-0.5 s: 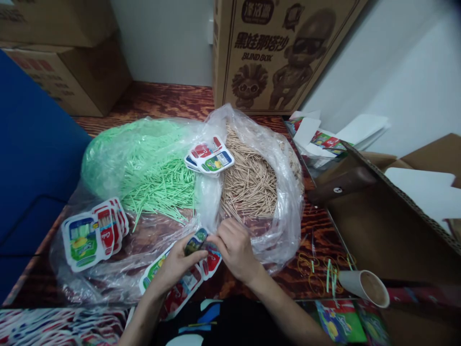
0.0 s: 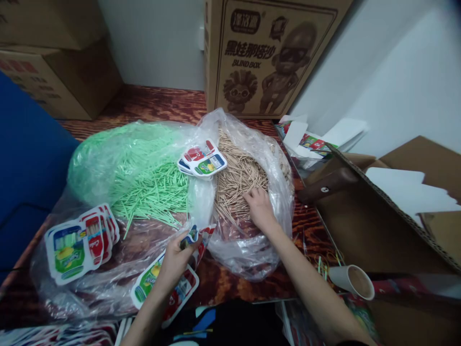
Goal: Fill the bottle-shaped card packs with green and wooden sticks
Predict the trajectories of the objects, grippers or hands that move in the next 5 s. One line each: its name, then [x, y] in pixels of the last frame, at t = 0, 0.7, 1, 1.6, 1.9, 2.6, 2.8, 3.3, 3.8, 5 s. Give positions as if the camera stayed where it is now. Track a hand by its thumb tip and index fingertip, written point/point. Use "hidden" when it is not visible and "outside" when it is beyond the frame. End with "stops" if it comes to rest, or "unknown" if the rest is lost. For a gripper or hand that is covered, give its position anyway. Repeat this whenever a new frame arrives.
green and red bottle-shaped pack: [197, 241] [190, 242] [189, 243] [195, 242] [195, 243] [196, 243] [197, 243] [198, 244] [200, 246] [195, 251]
bunch of wooden sticks: hidden [251, 183] [249, 195] [240, 214] [239, 218] [238, 219] [238, 219] [237, 219] [238, 220] [229, 207]
left hand: [200, 239]/[200, 241] [196, 242]/[193, 244] [195, 243]/[192, 247] [199, 243]/[195, 246] [200, 243]/[197, 245] [200, 243]/[197, 246] [201, 243]/[198, 245] [202, 243]/[197, 249] [203, 244]/[200, 247] [199, 249]/[197, 253]
right hand: [249, 200]/[243, 200] [246, 185]/[244, 183] [245, 188]/[244, 188] [237, 213]/[234, 213] [235, 217]/[230, 217] [234, 217]/[229, 218] [234, 217]/[229, 218] [233, 217]/[229, 218] [233, 217]/[229, 218] [228, 206]/[230, 210]

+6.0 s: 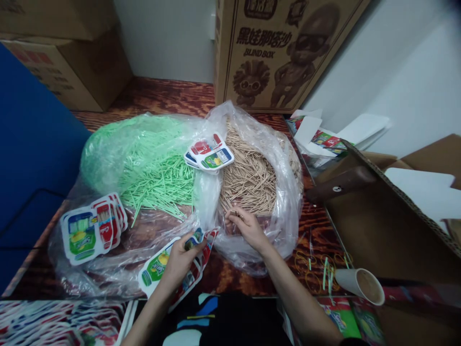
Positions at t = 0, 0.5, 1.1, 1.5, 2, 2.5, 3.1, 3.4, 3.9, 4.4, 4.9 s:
green and red bottle-shaped pack: [202, 243] [200, 242] [201, 243] [199, 244] [197, 246] [202, 243] [208, 244] [207, 242] [201, 235] [118, 240] [87, 229]
bunch of wooden sticks: [236, 214] [242, 209] [243, 207] [250, 193] [249, 194] [247, 195] [227, 207] [222, 215] [207, 226] hidden hidden
left hand: [206, 241]/[204, 245] [206, 241]/[204, 245] [206, 241]/[201, 248] [203, 242]/[201, 245] [201, 243]/[199, 247] [207, 239]/[202, 245] [215, 241]/[209, 246] [212, 242]/[208, 243] [201, 232]/[201, 232] [113, 239]/[114, 235] [87, 231]/[54, 227]
right hand: [229, 215]/[227, 220] [240, 209]/[238, 211] [241, 208]/[239, 210] [246, 195]/[243, 199] [241, 198]/[236, 197] [243, 189]/[244, 192] [224, 201]/[224, 202] [217, 213]/[216, 216] [214, 225]/[207, 222] [185, 218]/[181, 221] [162, 205]/[162, 203]

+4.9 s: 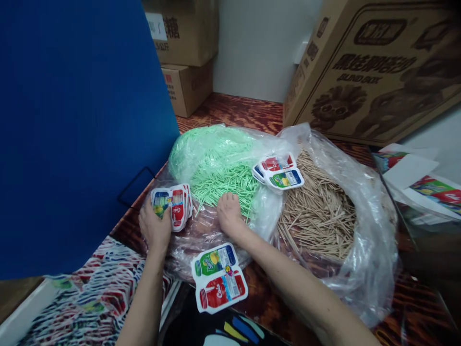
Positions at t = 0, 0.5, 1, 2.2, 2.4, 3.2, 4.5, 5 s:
bunch of green sticks: hidden [240, 202] [233, 213] [197, 204] [204, 202] [243, 223] [245, 228] [252, 235]
left hand: [168, 208]/[151, 197] [195, 210]/[190, 200] [233, 191]/[234, 192] [202, 239]/[205, 236] [201, 242]/[204, 238] [216, 265]/[217, 259] [219, 260]/[217, 255] [222, 256]/[219, 253]
right hand: [223, 207]/[221, 204] [237, 195]/[238, 199] [233, 218]/[231, 219] [201, 213]/[197, 212] [208, 207]/[206, 211] [239, 223]/[237, 225] [241, 231]/[236, 233] [247, 234]/[239, 234]

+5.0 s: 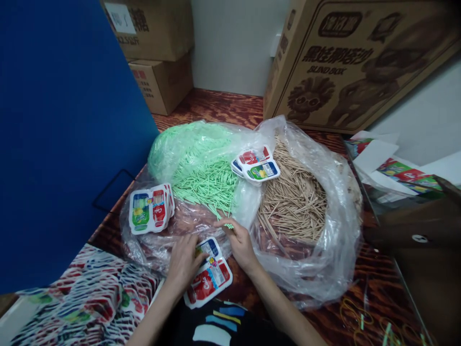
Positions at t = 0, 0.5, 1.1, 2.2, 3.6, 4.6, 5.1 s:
green and red bottle-shaped pack: [206, 273] [208, 260] [211, 256] [209, 256] [220, 257] [239, 262] [237, 264]
bunch of green sticks: [228, 227] [234, 225] [239, 226] [221, 206] [237, 221] [243, 220] [242, 220]
left hand: [204, 250]/[201, 248] [203, 237]/[204, 240] [200, 235]/[203, 236] [194, 237]/[199, 237] [209, 236]/[213, 238] [228, 235]/[234, 237] [226, 234]/[230, 238]
right hand: [224, 226]/[216, 228] [229, 226]/[220, 224] [233, 226]/[225, 226] [219, 205]/[218, 208] [233, 222]/[227, 220] [239, 218]/[237, 218] [238, 216]/[235, 218]

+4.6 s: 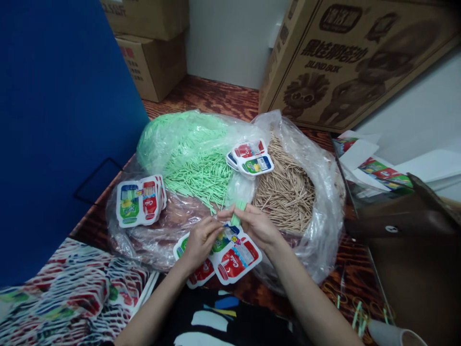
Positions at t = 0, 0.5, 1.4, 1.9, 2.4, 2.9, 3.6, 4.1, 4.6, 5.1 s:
green and red bottle-shaped pack: [232, 254] [230, 255] [230, 235] [233, 245] [242, 243] [240, 245] [235, 245] [237, 247] [252, 227] [240, 223]
bunch of wooden sticks: hidden hidden hidden hidden hidden hidden [299, 191] [309, 199] [287, 217] [262, 237]
left hand: [222, 228]/[228, 230] [221, 226]/[224, 230] [216, 222]/[217, 222] [233, 242]/[229, 248] [245, 240]/[241, 241] [245, 244]/[241, 245] [240, 244]/[235, 246] [242, 245]/[238, 246] [258, 225]/[255, 214] [248, 221]/[244, 218]
right hand: [235, 210]/[232, 211] [233, 209]/[230, 210] [240, 227]/[232, 220] [239, 238]/[243, 247] [266, 231]/[260, 228] [303, 220]/[293, 213] [292, 192]/[291, 196] [307, 190]/[308, 194] [258, 242]/[254, 243] [259, 239]/[257, 240]

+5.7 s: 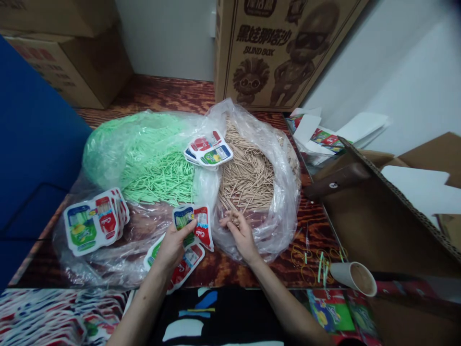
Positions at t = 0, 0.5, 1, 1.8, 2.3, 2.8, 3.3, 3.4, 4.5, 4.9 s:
green and red bottle-shaped pack: [194, 226] [192, 230] [191, 230] [195, 234] [203, 236] [208, 239] [205, 235] [205, 235] [180, 233] [138, 236]
bunch of wooden sticks: [235, 220] [234, 227] [232, 226] [231, 221] [228, 219] [227, 217] [225, 207] [225, 205] hidden hidden
left hand: [198, 221]/[197, 218] [197, 224]/[196, 220] [195, 226]/[193, 223] [197, 231]/[197, 231] [204, 233]/[206, 232] [207, 235]/[209, 240] [205, 232]/[205, 235] [205, 232]/[205, 235] [181, 227]/[187, 228] [130, 232]/[133, 229]
right hand: [229, 221]/[227, 215] [227, 223]/[222, 224] [225, 223]/[219, 225] [220, 219]/[215, 222] [218, 217]/[212, 222] [215, 216]/[210, 221] [227, 196]/[220, 202] [229, 192]/[222, 199] [195, 228]/[191, 229] [180, 226]/[172, 218]

